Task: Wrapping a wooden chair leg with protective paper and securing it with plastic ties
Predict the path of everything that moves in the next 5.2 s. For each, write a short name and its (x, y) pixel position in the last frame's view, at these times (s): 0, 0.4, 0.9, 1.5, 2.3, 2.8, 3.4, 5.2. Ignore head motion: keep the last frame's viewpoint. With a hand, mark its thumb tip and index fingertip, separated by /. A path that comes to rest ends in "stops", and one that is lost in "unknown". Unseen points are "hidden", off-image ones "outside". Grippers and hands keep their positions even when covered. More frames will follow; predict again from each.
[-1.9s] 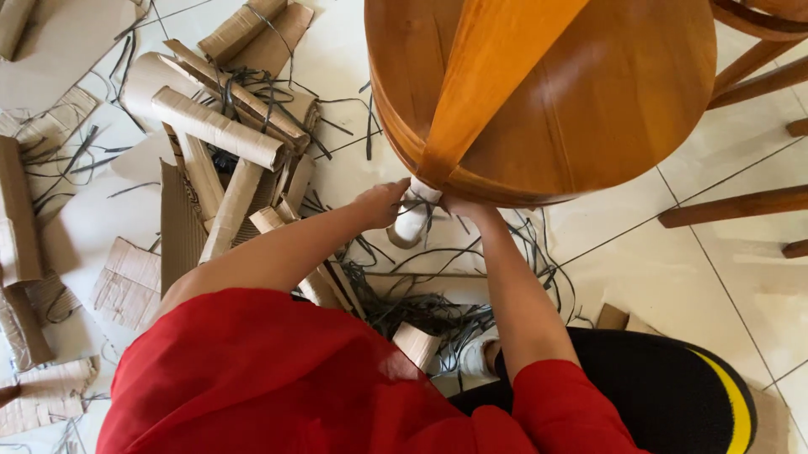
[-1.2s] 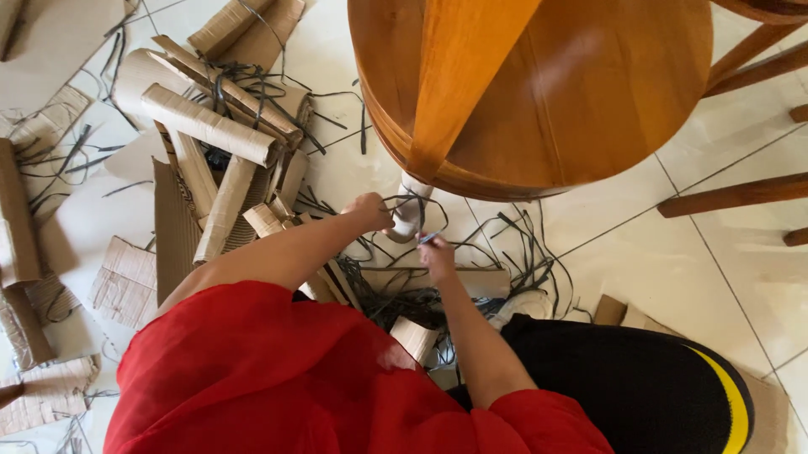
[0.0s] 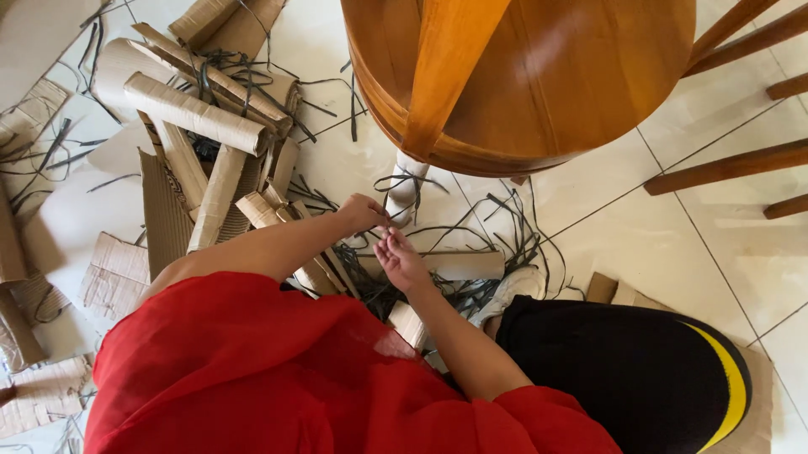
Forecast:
dark plastic tie: (388, 222) (389, 219) (397, 226) (403, 221) (397, 223) (402, 207) (397, 222) (410, 226)
left hand: (387, 222)/(386, 216) (390, 232)/(387, 226) (390, 234)/(393, 229) (380, 231)/(390, 224) (372, 234)/(375, 240) (363, 197)/(366, 208) (386, 231)/(385, 228) (390, 213)/(389, 209)
right hand: (391, 233)/(389, 226) (391, 214)/(395, 210) (399, 212)/(402, 226) (446, 202)/(434, 212) (432, 168)/(431, 167) (450, 194)/(444, 210) (417, 214)/(422, 207) (410, 233)/(412, 229)

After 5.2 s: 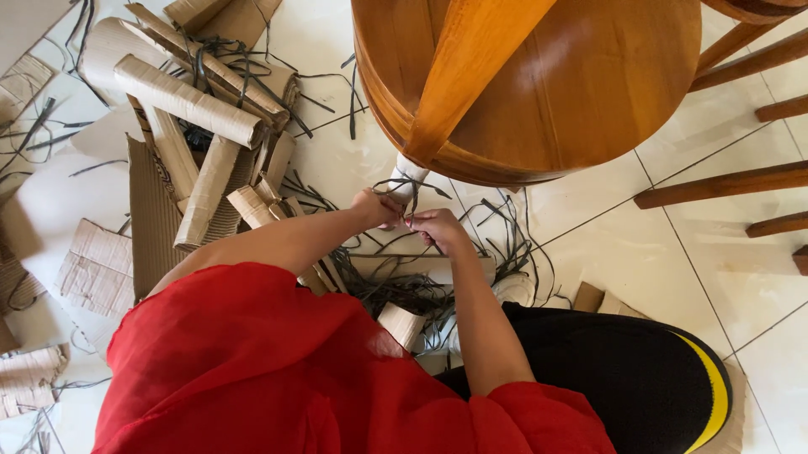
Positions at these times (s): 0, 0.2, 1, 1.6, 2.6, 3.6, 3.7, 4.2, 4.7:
left hand: (385, 205)/(384, 200) (399, 221)/(402, 214) (397, 217)/(393, 214) (392, 221)/(400, 212) (396, 219)/(398, 212) (392, 215)/(393, 209) stops
right hand: (407, 225)/(408, 220) (405, 227)/(407, 222) (410, 215)/(414, 203) (401, 224)/(403, 219) (408, 210)/(413, 196) (402, 210)/(409, 196) (404, 212)/(408, 196) (402, 213)/(417, 192) (401, 208)/(415, 187)

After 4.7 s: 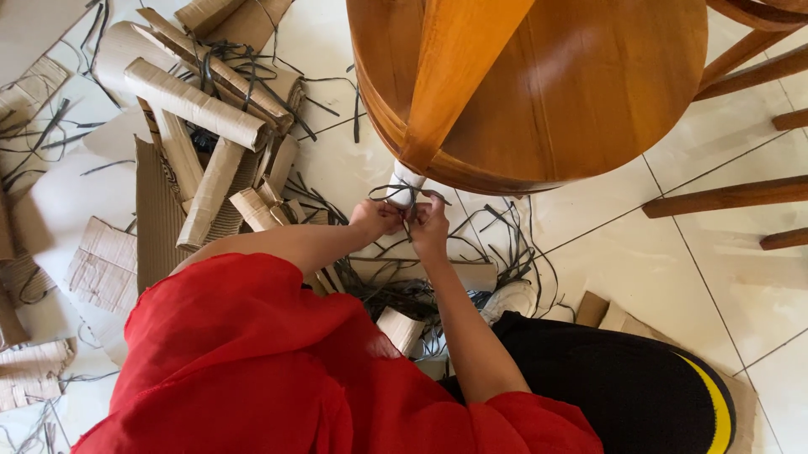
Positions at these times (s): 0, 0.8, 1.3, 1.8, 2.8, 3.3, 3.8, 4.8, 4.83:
dark plastic tie: (405, 218) (406, 217) (402, 215) (400, 218) (415, 208) (419, 228) (425, 229) stops
left hand: (402, 220)/(398, 215) (401, 217)/(395, 219) (394, 211)/(391, 215) (397, 211)/(394, 213) (387, 218)/(389, 214) (328, 234)/(333, 225) (341, 242)/(349, 237) (331, 232)/(332, 232) (332, 232)/(333, 233)
right hand: (409, 214)/(423, 192) (414, 207)/(412, 230) (404, 218)/(405, 224) (391, 222)/(395, 223) (424, 204)/(428, 208) (408, 233)/(412, 233) (432, 210)/(424, 208) (428, 211)/(431, 207) (428, 211)/(431, 208)

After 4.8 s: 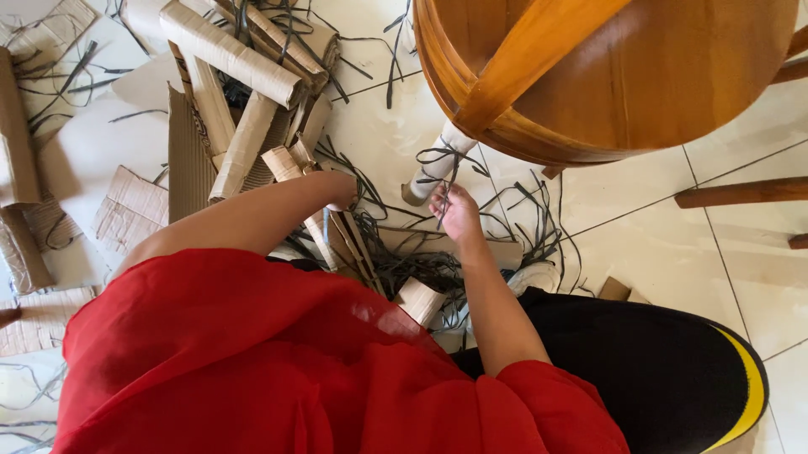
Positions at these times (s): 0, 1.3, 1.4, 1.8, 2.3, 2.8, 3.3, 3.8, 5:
dark plastic tie: hidden hidden hidden hidden (384, 223) (385, 227) (410, 213) (430, 219) (417, 168)
left hand: (348, 202)/(349, 205) (383, 285)/(387, 278) (379, 287)/(385, 282) (351, 279)/(357, 275) (367, 303)/(371, 295) (349, 251)/(349, 242) (393, 213)/(405, 208) (391, 216)/(394, 220) (417, 166)/(419, 156)
right hand: (446, 189)/(449, 186) (437, 238)/(433, 222) (437, 244)/(432, 235) (434, 237)/(435, 212) (401, 228)/(386, 211) (400, 233)/(403, 218) (417, 222)/(412, 212) (445, 257)/(446, 251) (441, 164)/(439, 167)

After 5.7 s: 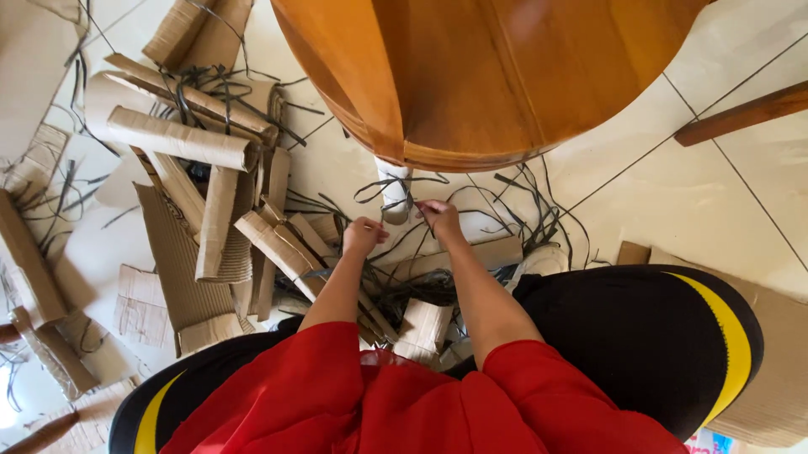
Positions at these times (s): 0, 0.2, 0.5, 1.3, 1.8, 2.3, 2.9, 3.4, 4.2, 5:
dark plastic tie: (401, 206) (403, 224) (402, 232) (401, 226) (402, 229) (403, 229) (403, 223) (397, 213) (404, 217) (394, 227)
left hand: (379, 226)/(381, 229) (390, 235)/(388, 234) (394, 232)/(390, 226) (394, 236)/(393, 227) (394, 234)/(394, 229) (396, 230)/(398, 232) (394, 221)/(395, 226) (382, 212)/(383, 212) (396, 237)/(394, 241) (365, 233)/(369, 233)
right hand: (419, 210)/(416, 205) (412, 231)/(414, 225) (393, 238)/(395, 235) (403, 223)/(405, 219) (401, 233)/(405, 231) (404, 225)/(403, 223) (399, 223)/(402, 220) (402, 213)/(409, 230) (415, 215)/(417, 218) (417, 230)/(417, 225)

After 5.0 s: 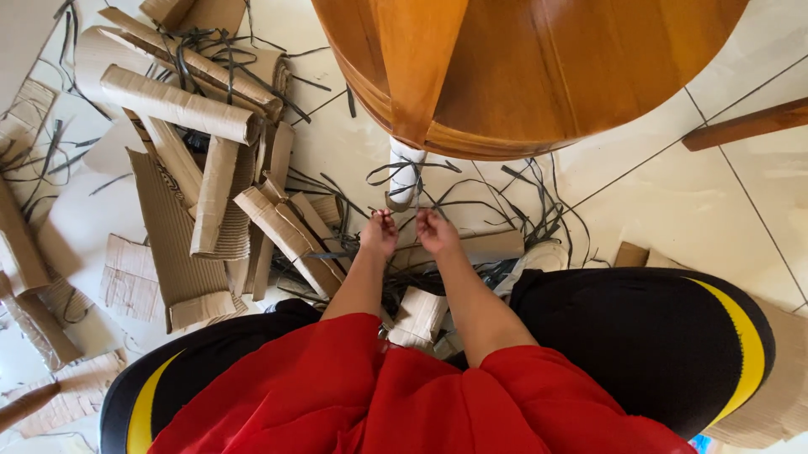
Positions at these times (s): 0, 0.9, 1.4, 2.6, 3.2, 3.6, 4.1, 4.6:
left hand: (376, 213)/(381, 213) (400, 210)/(398, 216) (404, 213)/(400, 209) (399, 203)/(389, 211) (400, 210)/(396, 213) stops
right hand: (428, 213)/(429, 208) (429, 191)/(424, 195) (412, 213)/(412, 214) (399, 211)/(403, 212) (403, 212)/(405, 214) (401, 207)/(405, 206) (409, 205)/(411, 193) (410, 214)/(412, 195)

